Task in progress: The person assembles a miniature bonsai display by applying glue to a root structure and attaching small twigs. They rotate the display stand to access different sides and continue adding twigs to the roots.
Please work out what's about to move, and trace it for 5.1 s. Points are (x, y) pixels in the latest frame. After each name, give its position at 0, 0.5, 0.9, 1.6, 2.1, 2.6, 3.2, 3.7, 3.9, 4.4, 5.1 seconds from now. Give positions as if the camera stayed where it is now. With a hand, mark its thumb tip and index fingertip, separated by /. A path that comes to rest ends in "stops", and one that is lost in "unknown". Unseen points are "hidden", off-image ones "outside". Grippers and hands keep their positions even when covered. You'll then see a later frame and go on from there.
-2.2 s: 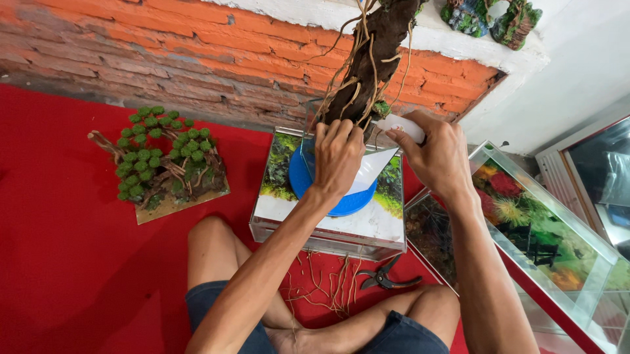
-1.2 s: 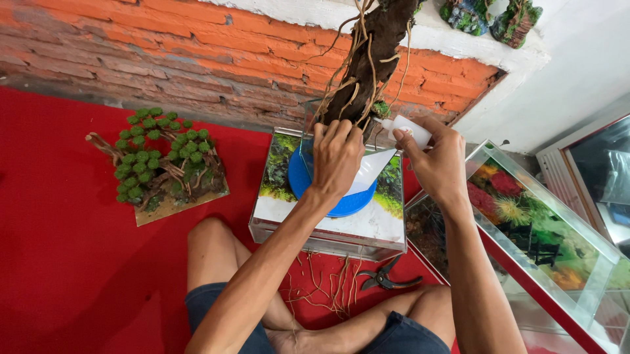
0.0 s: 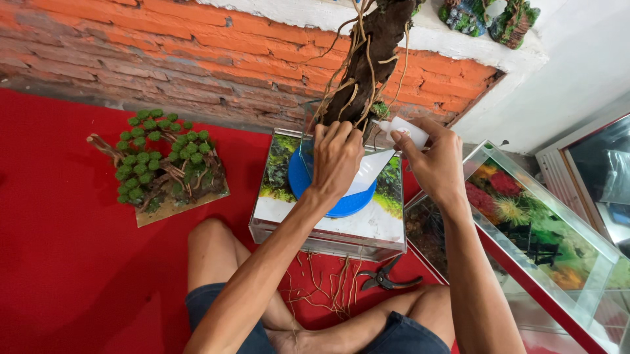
small white glue bottle: (407, 132) (406, 132) (403, 135) (392, 134) stops
right hand: (394, 131)/(398, 130) (394, 131)/(399, 130) (395, 137)/(402, 129) (385, 138)/(385, 127) stops

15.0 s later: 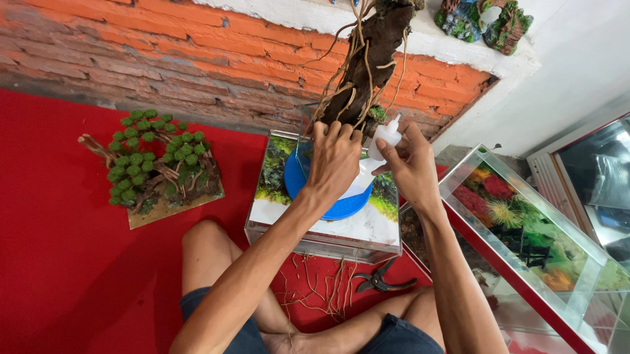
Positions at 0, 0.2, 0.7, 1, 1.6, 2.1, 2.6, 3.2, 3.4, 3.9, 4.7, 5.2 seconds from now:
small white glue bottle: (385, 139) (384, 139) (385, 138) (385, 139) (385, 139) (385, 139) (386, 138) (400, 156) (400, 186) (371, 228) hidden hidden
small glass tank with root-covered trunk: (349, 116) (349, 116) (349, 116) (349, 116) (349, 116) (349, 116) (349, 116) (349, 116) (349, 116) (349, 116) (349, 116) (347, 141)
left hand: (353, 141)/(353, 138) (353, 141)/(354, 138) (352, 141)/(353, 138) (352, 141)/(353, 139) (351, 142)/(354, 139) (355, 141)/(351, 141) (355, 144)/(347, 146) (327, 186)/(329, 172) (304, 213)/(301, 204) (299, 279)/(296, 277) (291, 189)/(288, 172) (302, 170)/(298, 137)
right hand: (380, 141)/(384, 133) (380, 141)/(385, 134) (381, 141)/(384, 133) (381, 141)/(384, 134) (381, 141)/(386, 134) (381, 142)/(385, 134) (380, 141)/(385, 133) (393, 160)/(402, 153) (388, 190)/(399, 179) (363, 228)/(372, 222) (387, 201)/(390, 187) (383, 187)/(382, 173)

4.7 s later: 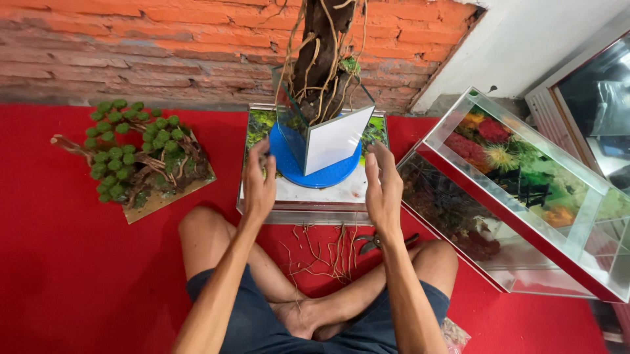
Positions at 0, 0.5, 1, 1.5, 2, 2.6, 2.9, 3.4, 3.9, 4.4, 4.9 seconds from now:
small glass tank with root-covered trunk: (323, 100) (321, 99) (320, 98) (321, 98) (323, 95) (319, 90) (318, 88) (320, 90) (324, 89) (323, 106) (323, 106)
left hand: (272, 160)/(267, 142) (282, 139)/(272, 104) (288, 150)/(271, 117) (290, 156)/(276, 118) (292, 166)/(287, 146) (292, 164)/(277, 140) (290, 159)/(274, 134) (298, 169)/(279, 143) (310, 181)/(288, 150) (291, 201)/(288, 180) (310, 256)/(313, 252)
right hand: (369, 157)/(372, 143) (362, 143)/(363, 129) (373, 127)/(370, 115) (373, 128)/(365, 115) (357, 146)/(361, 129) (334, 164)/(347, 141) (328, 167)/(343, 144) (335, 163)/(350, 140) (347, 151)/(358, 129) (369, 179)/(365, 168) (352, 251)/(350, 248)

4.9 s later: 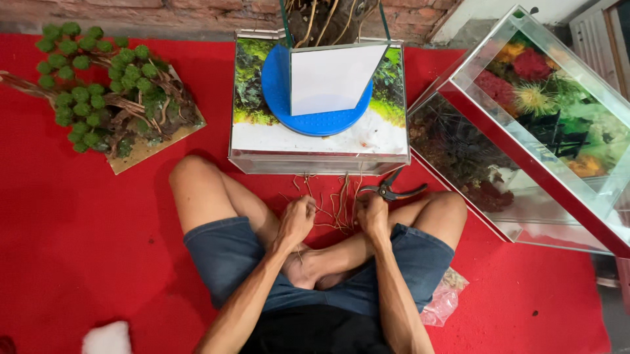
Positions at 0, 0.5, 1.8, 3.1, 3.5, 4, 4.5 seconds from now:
thin tan twig: (333, 207) (334, 206) (310, 207) (308, 200) (317, 179) (344, 130) outside
left hand: (313, 209)/(316, 205) (316, 217)/(312, 213) (286, 189)/(288, 186) (292, 190)/(292, 184) (309, 170)/(310, 170) (356, 118)/(354, 113) outside
right hand: (357, 204)/(354, 200) (336, 208)/(338, 207) (324, 221)/(321, 218) (323, 212)/(324, 219) (328, 191)/(326, 174) (346, 129)/(348, 129) (425, 51)/(420, 51)

